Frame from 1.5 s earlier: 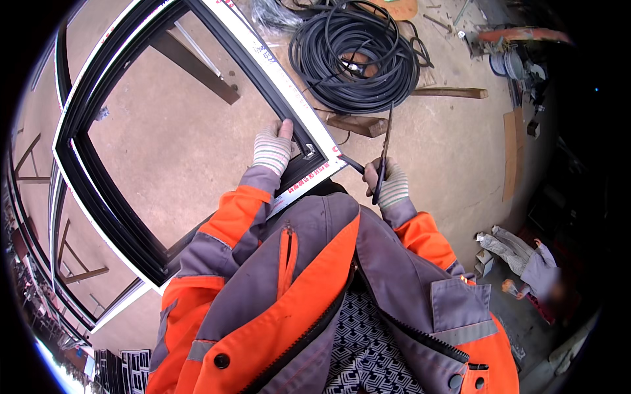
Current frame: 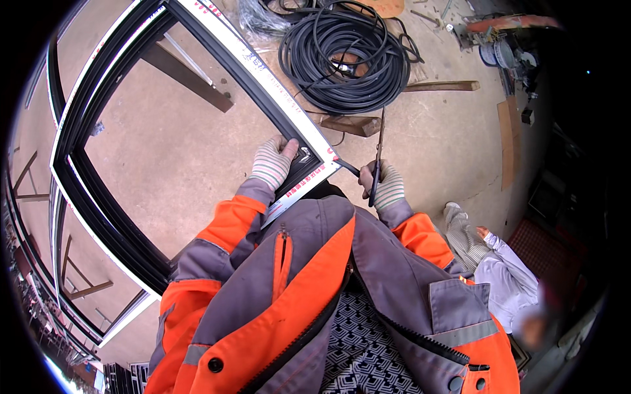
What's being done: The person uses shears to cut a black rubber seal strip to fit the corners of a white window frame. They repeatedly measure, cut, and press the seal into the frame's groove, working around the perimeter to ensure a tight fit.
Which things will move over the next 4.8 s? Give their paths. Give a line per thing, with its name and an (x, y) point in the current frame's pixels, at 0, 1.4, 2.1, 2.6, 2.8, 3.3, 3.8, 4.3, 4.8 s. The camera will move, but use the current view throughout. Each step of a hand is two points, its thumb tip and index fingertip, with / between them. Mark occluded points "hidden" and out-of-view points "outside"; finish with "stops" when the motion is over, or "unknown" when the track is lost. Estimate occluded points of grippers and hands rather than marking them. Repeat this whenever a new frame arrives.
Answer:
black-handled metal shears: (378, 165) (378, 165) (378, 163) (378, 164) (379, 165) (380, 165) (385, 163) (392, 168) (396, 176)
black rubber seal strip: (349, 166) (350, 168) (349, 165) (350, 167) (349, 167) (350, 167) (354, 168) (364, 172) (367, 180)
left hand: (294, 142)/(290, 148) (302, 153)/(295, 154) (306, 153)/(300, 155) (306, 154)/(300, 156) (307, 154)/(303, 155) (298, 140)/(296, 147) (278, 115)/(273, 122) (213, 38)/(213, 47) (182, 11)/(186, 20)
right hand: (362, 167)/(366, 173) (362, 168)/(366, 172) (362, 166)/(366, 169) (363, 167)/(367, 170) (362, 167)/(367, 171) (364, 168)/(368, 171) (368, 169)/(372, 173) (376, 172)/(379, 177) (380, 179)/(382, 185)

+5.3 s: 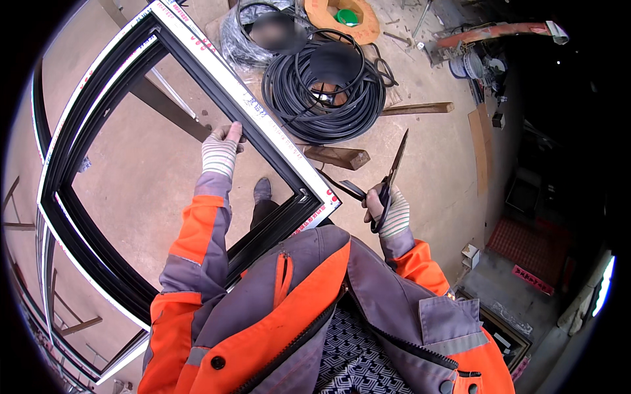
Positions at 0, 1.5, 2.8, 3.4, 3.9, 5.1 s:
black-handled metal shears: (388, 185) (418, 217) (405, 239) (398, 242) (398, 243) (392, 243)
black rubber seal strip: (351, 190) (401, 240) (391, 219) (389, 205) (388, 209) (382, 214)
left hand: (237, 123)/(239, 130) (403, 249)/(395, 243) (381, 215)/(384, 207) (380, 202)/(382, 197) (382, 205)/(382, 205) (378, 212)/(373, 207)
right hand: (369, 192)/(372, 194) (405, 235)/(404, 232) (411, 264)/(384, 255) (399, 260)/(391, 264) (394, 270)/(394, 264) (389, 270)/(387, 263)

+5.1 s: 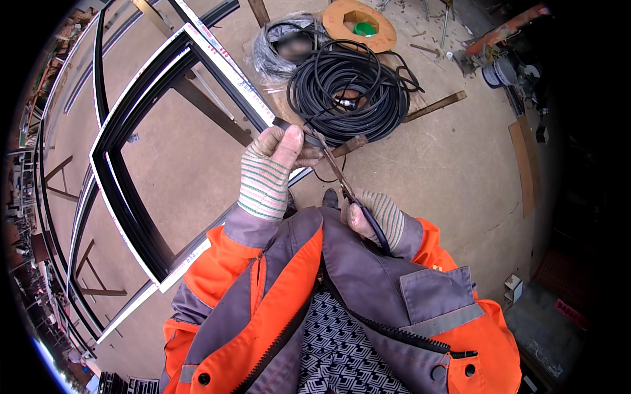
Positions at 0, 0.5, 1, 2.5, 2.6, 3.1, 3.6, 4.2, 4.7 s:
black-handled metal shears: (347, 189) (346, 187) (346, 189) (370, 171) (371, 172) (377, 158) (323, 172) (370, 204) (354, 232)
black rubber seal strip: (309, 138) (308, 137) (307, 139) (346, 183) (351, 187) (332, 181) (281, 152) (255, 200) (247, 216)
left hand: (296, 129)/(303, 134) (295, 128)/(303, 134) (294, 131)/(302, 135) (337, 175)/(332, 170) (343, 188)/(341, 171) (324, 193)/(324, 191) (281, 163)/(295, 162) (189, 156)/(196, 154) (266, 173)/(267, 176)
right hand: (341, 216)/(347, 216) (341, 215)/(348, 217) (341, 214)/(344, 217) (357, 192)/(365, 190) (360, 196)/(369, 192) (356, 177)/(360, 178) (309, 195)/(300, 188) (366, 218)/(373, 217) (343, 241)/(349, 246)

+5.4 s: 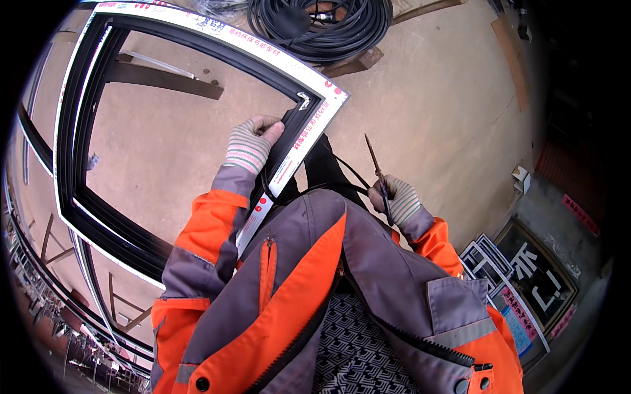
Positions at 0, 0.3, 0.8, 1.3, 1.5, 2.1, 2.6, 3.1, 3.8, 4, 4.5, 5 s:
black-handled metal shears: (381, 180) (378, 180) (374, 178) (371, 179) (371, 179) (371, 177) (369, 174) stops
left hand: (280, 127)/(278, 123) (282, 124)/(279, 123) (284, 124)/(279, 125) (285, 124)/(278, 127) (288, 120)/(281, 124) (289, 101)/(286, 111) (284, 89)/(281, 103) (288, 91)/(281, 106) (298, 96)/(292, 108) (294, 105)/(293, 111) stops
right hand: (369, 193)/(378, 198) (368, 191)/(376, 197) (364, 189)/(373, 195) (361, 189)/(369, 195) (360, 189)/(369, 196) (361, 187)/(369, 193) (359, 185)/(367, 191) stops

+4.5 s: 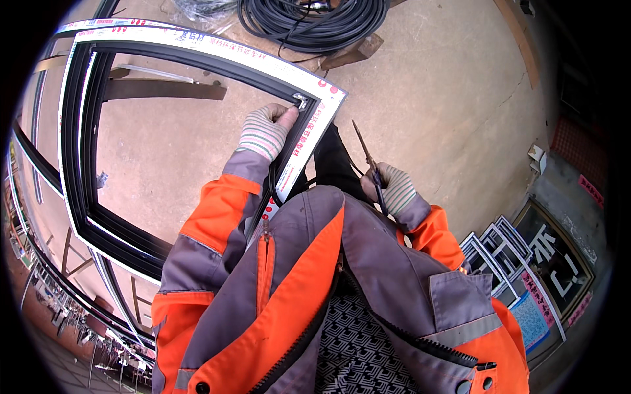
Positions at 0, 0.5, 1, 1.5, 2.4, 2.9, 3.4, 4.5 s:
black-handled metal shears: (374, 169) (374, 170) (373, 170) (372, 169) (372, 165) (366, 169) (362, 176) (344, 177)
left hand: (295, 111)/(290, 117) (297, 107)/(293, 113) (299, 107)/(293, 112) (300, 105)/(296, 111) (291, 123)/(287, 126) (287, 132)/(281, 133) (293, 123)/(288, 124) (280, 150)/(277, 148)
right hand: (362, 181)/(372, 186) (363, 181)/(372, 186) (362, 181)/(372, 187) (361, 180)/(370, 185) (359, 179)/(367, 181) (351, 183)/(360, 187) (348, 189)/(358, 195) (330, 192)/(342, 195)

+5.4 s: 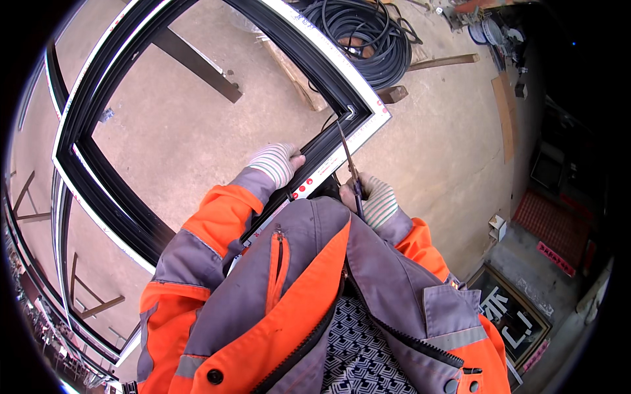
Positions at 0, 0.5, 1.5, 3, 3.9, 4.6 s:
black-handled metal shears: (354, 177) (341, 178) (368, 219) (330, 282) (320, 283) (314, 279)
black rubber seal strip: (290, 197) (286, 202) (304, 209) (250, 255) (248, 261) (246, 265)
left hand: (300, 159)/(295, 157) (294, 166)/(288, 161) (285, 164)/(279, 161) (280, 171)/(275, 167) (271, 181)/(264, 177) (258, 199)/(254, 191)
right hand: (341, 190)/(350, 195) (329, 193)/(337, 196) (358, 232)/(363, 235) (313, 290)/(317, 291) (303, 290)/(309, 293) (297, 288)/(302, 289)

